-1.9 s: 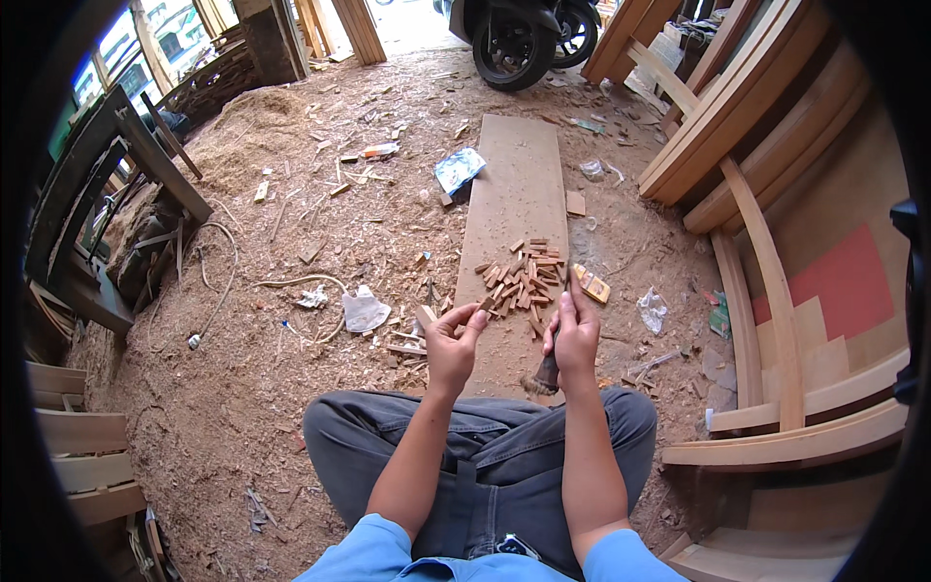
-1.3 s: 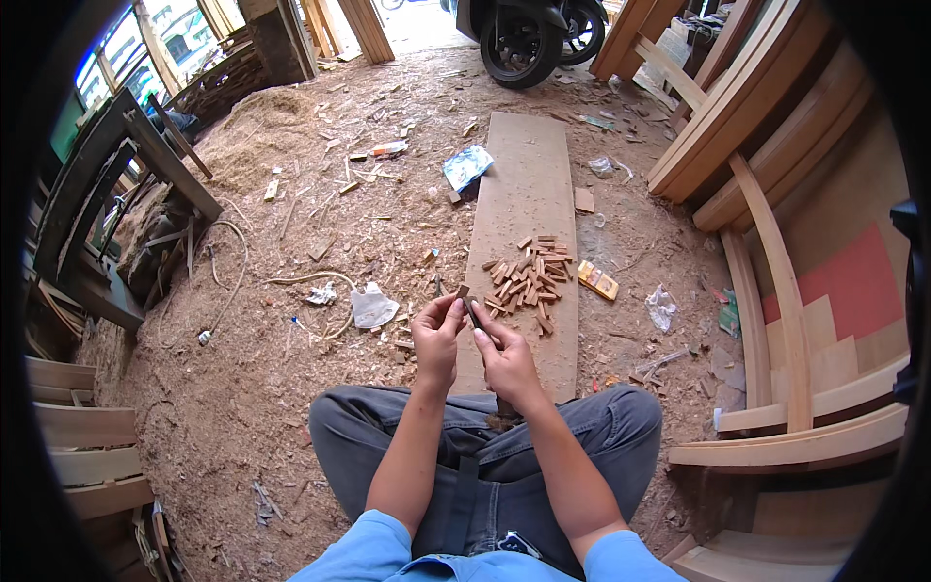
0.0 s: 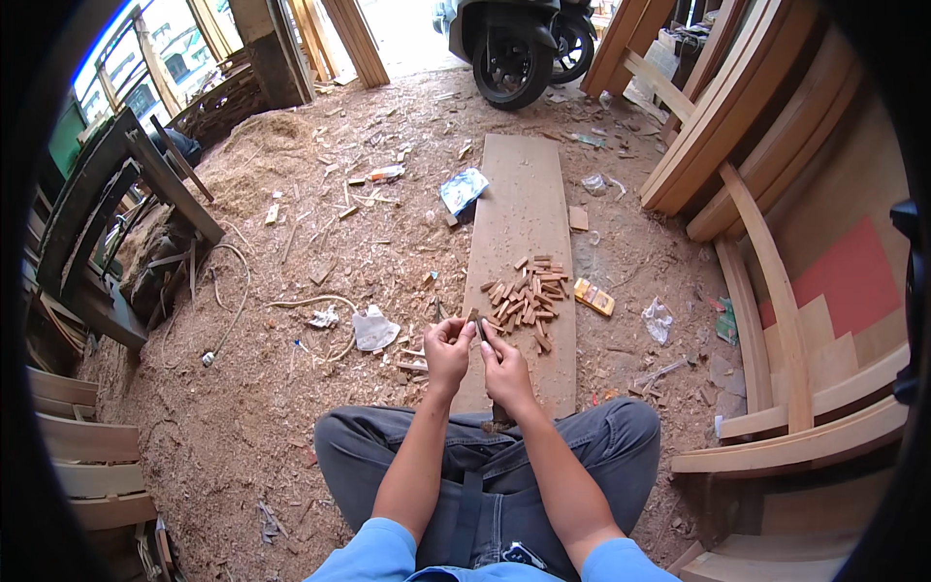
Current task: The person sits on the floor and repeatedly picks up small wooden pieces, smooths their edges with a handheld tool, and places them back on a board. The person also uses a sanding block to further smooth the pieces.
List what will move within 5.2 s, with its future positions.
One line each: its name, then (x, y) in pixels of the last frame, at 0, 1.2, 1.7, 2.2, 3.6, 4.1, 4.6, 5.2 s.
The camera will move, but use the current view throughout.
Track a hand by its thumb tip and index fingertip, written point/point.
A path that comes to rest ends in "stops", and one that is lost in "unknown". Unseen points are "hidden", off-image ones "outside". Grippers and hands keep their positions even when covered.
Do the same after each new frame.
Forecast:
metal chisel with frayed wooden handle: (493, 367) (542, 342) (492, 371) (516, 354) (491, 357) (498, 350) (500, 349) (505, 342)
small wooden peg: (473, 316) (495, 325) (467, 311) (495, 329) (467, 315) (463, 313) (480, 320) (488, 325)
left hand: (472, 326)/(472, 325) (495, 333)/(495, 333) (462, 319)/(462, 314) (487, 331)/(486, 327) (469, 322)/(465, 315) (464, 320)/(460, 314) (473, 324)/(472, 315) (490, 335)/(491, 320)
right hand: (486, 344)/(487, 319) (546, 310)/(551, 292) (476, 342)/(475, 317) (512, 324)/(516, 308) (485, 342)/(518, 317) (504, 331)/(492, 327) (498, 325)/(487, 322) (502, 323)/(497, 319)

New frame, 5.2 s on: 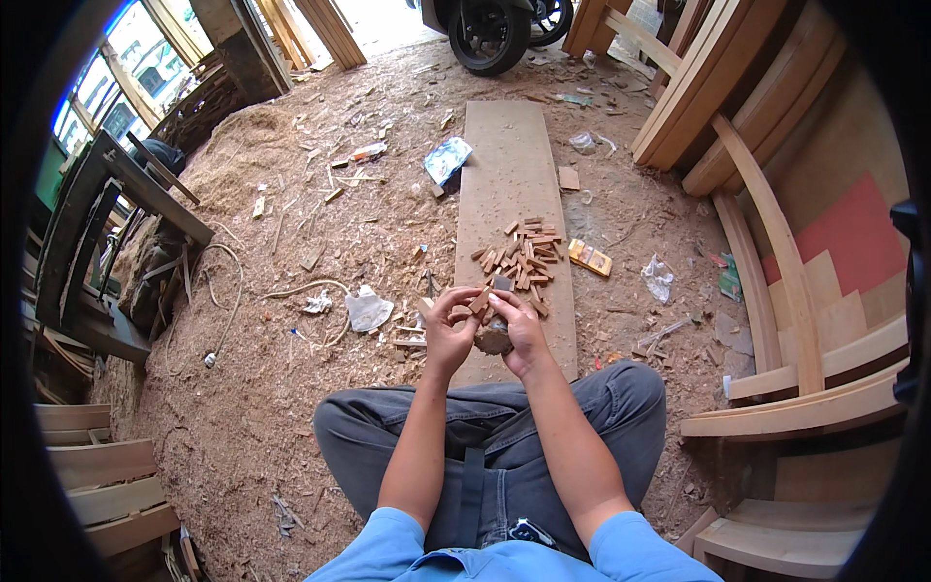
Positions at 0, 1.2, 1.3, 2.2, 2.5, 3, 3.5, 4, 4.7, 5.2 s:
metal chisel with frayed wooden handle: (498, 316) (483, 320) (480, 322) (476, 336) (481, 339) stops
small wooden peg: (479, 300) (437, 282) (438, 282) (447, 290) (452, 284) (454, 284) (451, 285) (453, 289) stops
left hand: (482, 310)/(481, 294) (442, 293)/(440, 281) (442, 292)/(441, 281) (448, 294)/(445, 285) (451, 292)/(449, 282) (452, 293)/(450, 282) (445, 295)/(446, 284) (447, 299)/(446, 288) stops
right hand: (493, 296)/(487, 292) (470, 320)/(487, 281) (468, 323)/(482, 282) (459, 340)/(469, 292) (463, 339)/(463, 297) (460, 339)/(464, 299) (462, 344)/(460, 301) (468, 341)/(465, 300) stops

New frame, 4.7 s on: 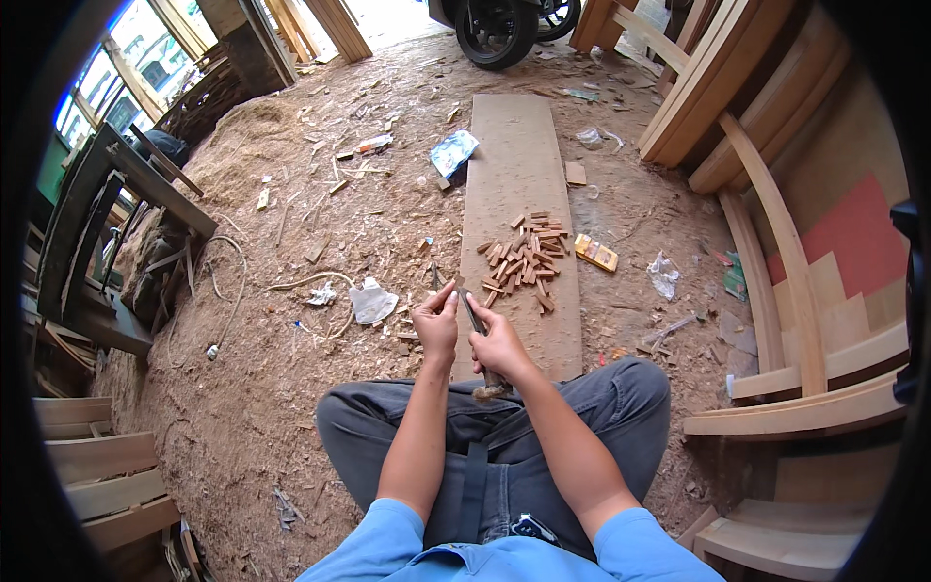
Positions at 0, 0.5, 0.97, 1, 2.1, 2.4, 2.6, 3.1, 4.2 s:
metal chisel with frayed wooden handle: (484, 339) (485, 339) (543, 302) (537, 306) (506, 317) (494, 327) (482, 331) (493, 330) (504, 329)
small wooden peg: (458, 285) (464, 281) (478, 292) (478, 289) (476, 294) (458, 280) (450, 280) (474, 285) hidden
left hand: (453, 294)/(451, 282) (458, 291)/(457, 280) (476, 304)/(475, 294) (474, 301)/(473, 291) (470, 299)/(470, 290) (452, 288)/(453, 281) (443, 288)/(445, 281) (465, 295)/(465, 286) (597, 120)/(587, 111)
right hand: (472, 336)/(470, 296) (474, 337)/(473, 296) (534, 292)/(553, 260) (526, 296)/(542, 263) (502, 305)/(513, 267) (485, 318)/(490, 279) (469, 330)/(465, 288) (485, 321)/(487, 283) (489, 330)/(492, 296)

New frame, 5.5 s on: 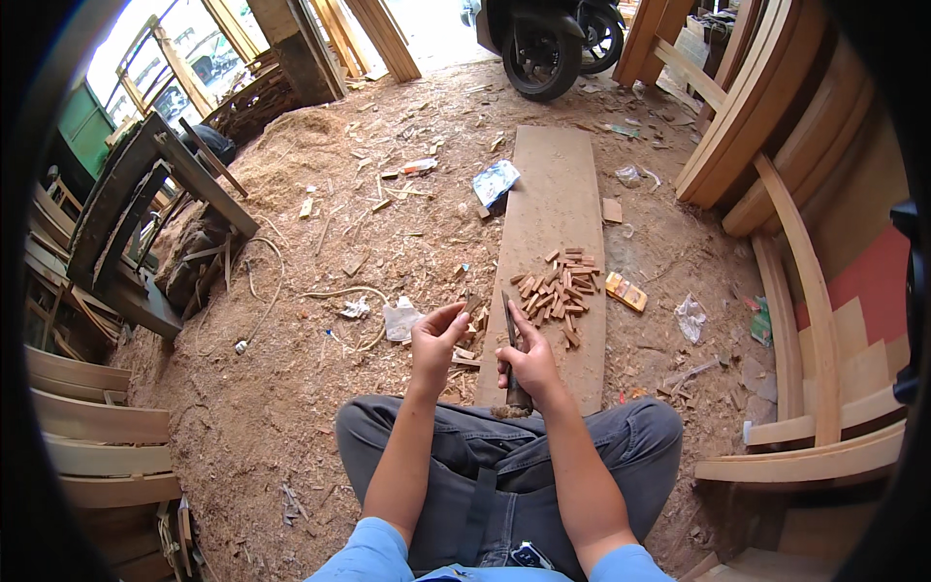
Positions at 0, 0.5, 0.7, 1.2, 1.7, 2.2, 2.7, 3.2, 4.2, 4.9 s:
metal chisel with frayed wooden handle: (515, 356) (527, 355) (532, 342) (542, 294) (570, 306) (573, 314) (570, 325) (554, 323) (517, 336) (507, 340)
small wooden peg: (470, 306) (474, 309) (475, 308) (482, 309) (498, 320) (513, 335) (523, 345) (522, 345) (516, 374) (514, 371)
left hand: (466, 313)/(465, 304) (471, 319)/(468, 311) (470, 316)/(468, 309) (476, 316)/(475, 310) (492, 327)/(490, 321) (507, 340)/(505, 334) (517, 349)/(515, 342) (517, 345)/(517, 339) (512, 375)/(510, 368) (515, 374)/(510, 368)
right hand: (498, 352)/(514, 307) (537, 332)/(518, 329) (553, 333)/(527, 311) (549, 304)/(558, 253) (561, 289)/(570, 287) (564, 284)/(571, 277) (597, 300)/(581, 297) (572, 305)/(565, 293) (520, 318)/(514, 325) (510, 319)/(505, 327)

